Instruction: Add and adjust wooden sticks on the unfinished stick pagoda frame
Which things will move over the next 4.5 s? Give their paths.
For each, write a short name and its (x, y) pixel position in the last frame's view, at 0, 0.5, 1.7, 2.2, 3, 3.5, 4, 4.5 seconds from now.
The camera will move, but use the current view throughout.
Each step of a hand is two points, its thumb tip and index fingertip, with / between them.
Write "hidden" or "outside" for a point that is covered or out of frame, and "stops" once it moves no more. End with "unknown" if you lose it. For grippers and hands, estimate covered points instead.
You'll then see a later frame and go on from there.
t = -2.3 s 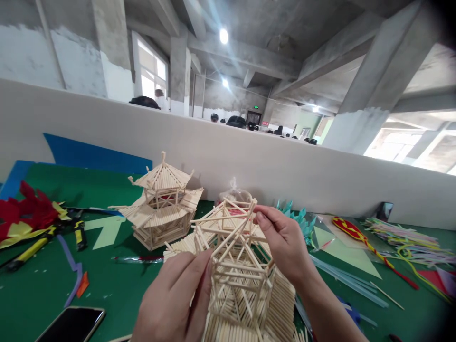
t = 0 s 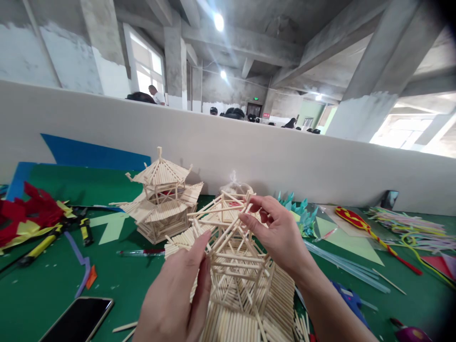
left hand: (207, 273)/(212, 238) (211, 271)/(211, 242) (208, 265)/(211, 263) (209, 264)/(212, 263) (212, 266)/(213, 264) (210, 270)/(212, 263) (211, 271)/(213, 265) (212, 270)/(210, 260)

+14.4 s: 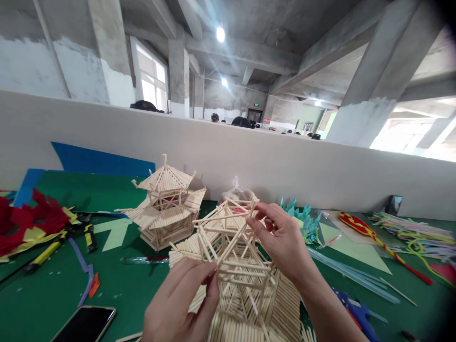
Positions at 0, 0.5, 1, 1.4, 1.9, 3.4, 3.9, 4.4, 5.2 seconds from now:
left hand: (217, 281)/(219, 272) (217, 282)/(218, 271) (216, 282)/(217, 272) (217, 283)/(219, 270) (219, 281)/(219, 271) (215, 281)/(218, 272) (210, 285)/(208, 271) (158, 319)/(158, 291) (181, 312)/(200, 290)
right hand: (252, 219)/(248, 209) (251, 219)/(247, 211) (251, 218)/(247, 210) (251, 219)/(247, 210) (251, 219)/(247, 210) (249, 220)/(246, 208) (268, 216)/(264, 198) (320, 263)/(316, 253) (292, 279)/(279, 268)

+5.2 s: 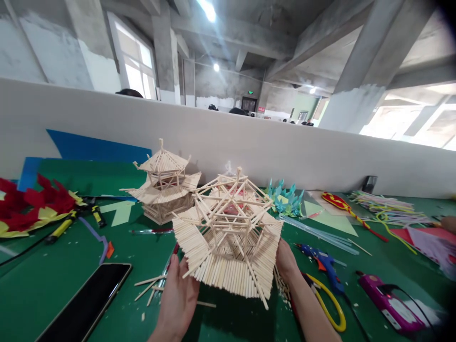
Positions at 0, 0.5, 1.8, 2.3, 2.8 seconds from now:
left hand: (184, 257)/(197, 243) (183, 240)/(194, 233) (170, 289)/(171, 288) (167, 288)/(174, 296) (164, 286)/(173, 291)
right hand: (271, 235)/(262, 229) (274, 260)/(267, 250) unknown

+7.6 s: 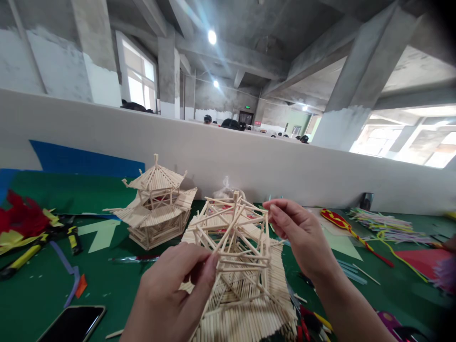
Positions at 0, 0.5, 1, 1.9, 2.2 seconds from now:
thin wooden stick: (241, 231) (243, 229) (241, 234) (226, 243) (223, 249)
right hand: (269, 211)/(263, 212) (267, 211)/(263, 211) (263, 215)/(257, 215) (241, 240)/(225, 230) (237, 242)/(220, 233)

